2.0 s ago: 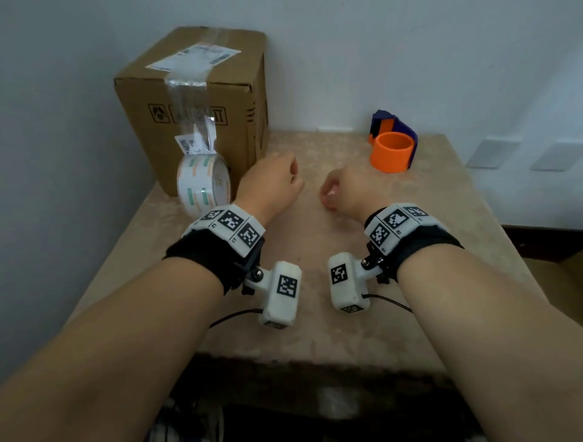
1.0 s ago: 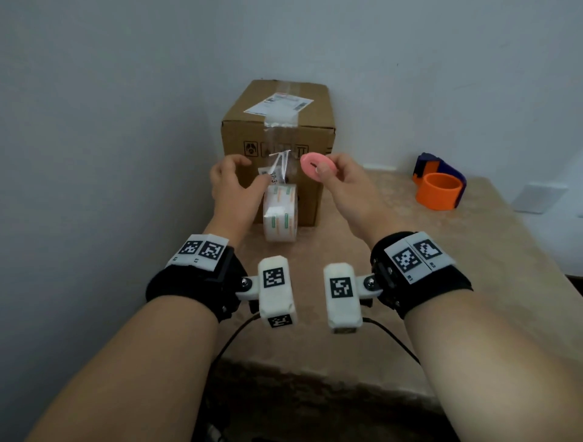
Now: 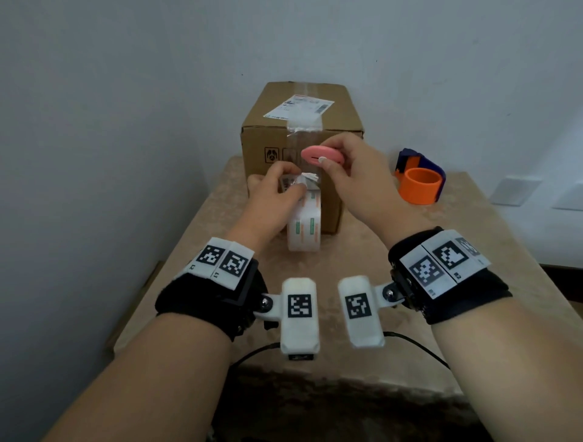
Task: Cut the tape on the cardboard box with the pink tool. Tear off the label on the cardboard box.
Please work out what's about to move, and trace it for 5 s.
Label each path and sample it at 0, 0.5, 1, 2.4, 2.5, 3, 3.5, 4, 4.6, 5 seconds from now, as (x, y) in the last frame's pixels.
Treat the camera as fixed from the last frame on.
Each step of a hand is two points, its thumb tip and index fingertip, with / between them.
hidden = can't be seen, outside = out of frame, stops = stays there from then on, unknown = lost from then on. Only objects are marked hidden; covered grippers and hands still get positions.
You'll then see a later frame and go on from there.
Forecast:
pink oval cutter: (322, 155) (318, 158) (316, 161) (265, 179) (266, 178) (280, 179) (291, 180) (374, 171) (437, 246) (443, 248)
roll of clear tape: (304, 219) (298, 220) (297, 228) (271, 221) (271, 221) (274, 222) (264, 224) (315, 227) (378, 224) (380, 212)
left hand: (307, 183)/(306, 171) (296, 181)/(288, 177) (305, 188)/(300, 189) (261, 178)/(259, 184) (258, 179)/(257, 185) (257, 181)/(260, 184) (252, 182)/(254, 185) (326, 185)/(316, 171) (387, 227)/(388, 213) (364, 163)/(362, 154)
right hand: (321, 155)/(320, 145) (317, 159)/(320, 149) (319, 157)/(321, 149) (272, 179)/(267, 174) (272, 179)/(266, 178) (277, 177)/(274, 176) (286, 179)/(286, 177) (371, 172)/(370, 164) (430, 238)/(435, 233) (392, 181)/(386, 171)

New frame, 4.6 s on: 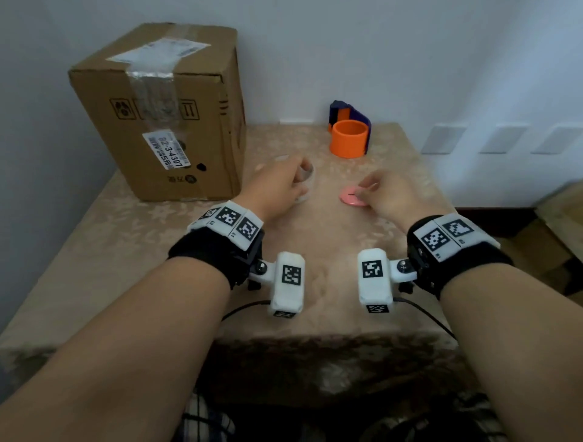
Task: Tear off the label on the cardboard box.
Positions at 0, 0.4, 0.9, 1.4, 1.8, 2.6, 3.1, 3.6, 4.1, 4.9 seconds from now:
roll of clear tape: (296, 180) (265, 162) stops
left hand: (308, 183)/(309, 167) (262, 110)/(260, 100) (140, 127)/(145, 147) (156, 127)/(165, 134) (160, 132)/(160, 136) (166, 132)/(169, 142) (166, 143)/(165, 150) (123, 94)/(99, 62) (167, 134)/(140, 76) (181, 122)/(156, 73)
right hand: (354, 189)/(360, 185) (300, 130)/(296, 120) (192, 130)/(173, 66) (198, 140)/(176, 78) (170, 102)/(168, 67) (162, 101)/(174, 76) (155, 96)/(174, 76) (159, 116)/(174, 80) (178, 150)/(177, 77) (168, 120)/(178, 72)

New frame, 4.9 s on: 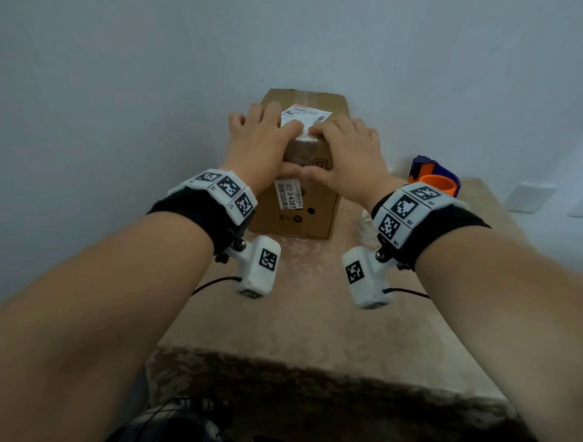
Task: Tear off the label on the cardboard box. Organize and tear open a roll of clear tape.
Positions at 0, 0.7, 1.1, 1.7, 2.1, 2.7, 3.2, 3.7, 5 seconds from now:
roll of clear tape: (367, 217) (367, 217) (367, 217) (367, 217) (373, 226) (370, 204) (356, 213) (353, 228) (352, 222)
left hand: (309, 172)/(293, 132) (297, 178)/(299, 131) (294, 146)/(285, 138) (405, 193)/(402, 188) (393, 241)/(391, 240) (379, 203)/(379, 209) (376, 202)/(370, 213) (368, 222)/(374, 229) (353, 197)/(362, 206)
right hand: (301, 170)/(313, 133) (303, 173)/(307, 129) (300, 142)/(305, 141) (452, 197)/(442, 182) (411, 247)/(426, 207) (377, 230)/(386, 192) (372, 217)/(378, 197) (362, 238)/(374, 204) (389, 206)/(374, 218)

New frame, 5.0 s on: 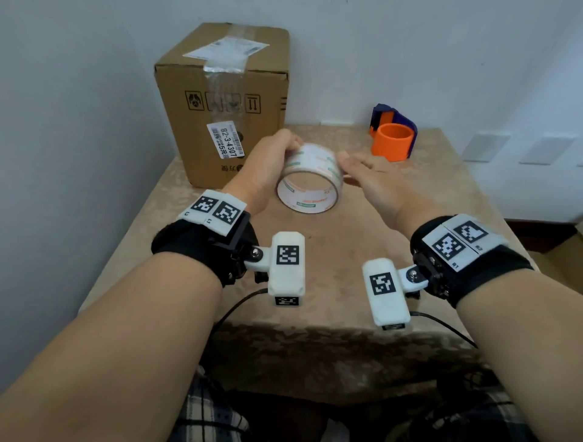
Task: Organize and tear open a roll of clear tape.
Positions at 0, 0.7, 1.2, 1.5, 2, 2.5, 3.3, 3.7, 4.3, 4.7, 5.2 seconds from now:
roll of clear tape: (310, 179) (346, 183) (340, 187) (334, 186) (319, 196) (332, 182) (315, 167) (310, 178) (308, 182) (308, 186) (303, 180)
left hand: (297, 145)/(305, 153) (325, 162)/(334, 151) (331, 185)/(330, 186) (315, 189)/(323, 191) (334, 161)/(330, 183) (329, 167)/(333, 169) (299, 123)/(307, 141) (317, 125)/(310, 153) (313, 129)/(300, 161) (315, 136)/(298, 167) (299, 127)/(298, 154)
right hand: (334, 152)/(322, 167) (361, 132)/(369, 167) (338, 146)/(350, 177) (350, 159)/(338, 156) (335, 161)/(319, 161) (344, 151)/(352, 162) (335, 145)/(334, 158) (319, 165)/(318, 171) (310, 175)/(307, 179) (307, 181)/(310, 186) (311, 173)/(307, 175)

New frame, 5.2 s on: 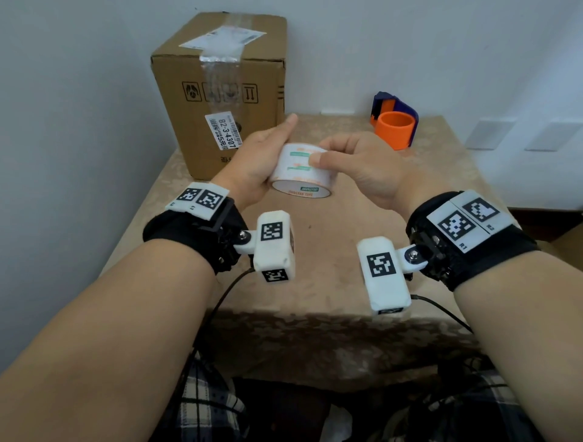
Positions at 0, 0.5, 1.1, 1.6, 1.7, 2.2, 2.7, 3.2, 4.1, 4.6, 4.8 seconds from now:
roll of clear tape: (302, 170) (314, 176) (314, 195) (315, 200) (314, 199) (311, 198) (313, 198) (314, 194) stops
left hand: (296, 116)/(296, 143) (316, 122)/(304, 158) (319, 145)/(318, 180) (310, 152)/(313, 177) (308, 151)/(309, 178) (304, 152)/(309, 179) (306, 152)/(308, 179) (315, 149)/(316, 169) (317, 176)/(318, 160) (311, 174)/(314, 159) (310, 174)/(314, 158)
right hand: (309, 162)/(304, 163) (319, 165)/(317, 172) (333, 187)/(328, 190) (325, 145)/(326, 170) (325, 141)/(331, 171) (322, 140)/(317, 167) (324, 142)/(333, 172) (330, 138)/(324, 165) (335, 139)/(325, 163) (331, 140)/(325, 162) (328, 146)/(326, 166)

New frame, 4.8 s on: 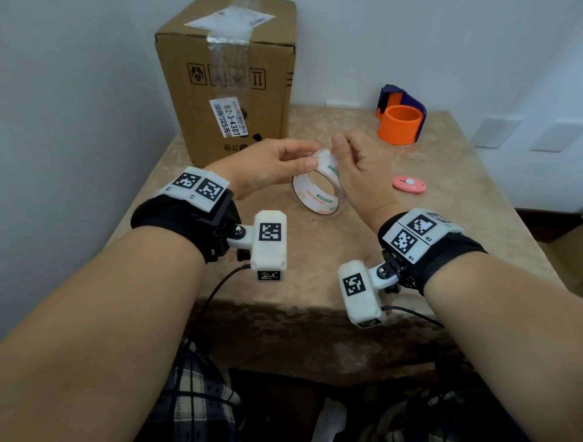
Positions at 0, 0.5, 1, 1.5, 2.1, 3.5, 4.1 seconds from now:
left hand: (316, 164)/(320, 149) (317, 164)/(319, 151) (317, 162)/(319, 149) (317, 162)/(319, 150) (310, 174)/(320, 153) (319, 162)/(304, 173) (317, 161)/(306, 169)
right hand: (336, 136)/(333, 156) (339, 134)/(332, 156) (341, 132)/(335, 155) (338, 146)/(327, 137) (328, 148)/(319, 146) (341, 125)/(337, 148) (341, 124)/(333, 134)

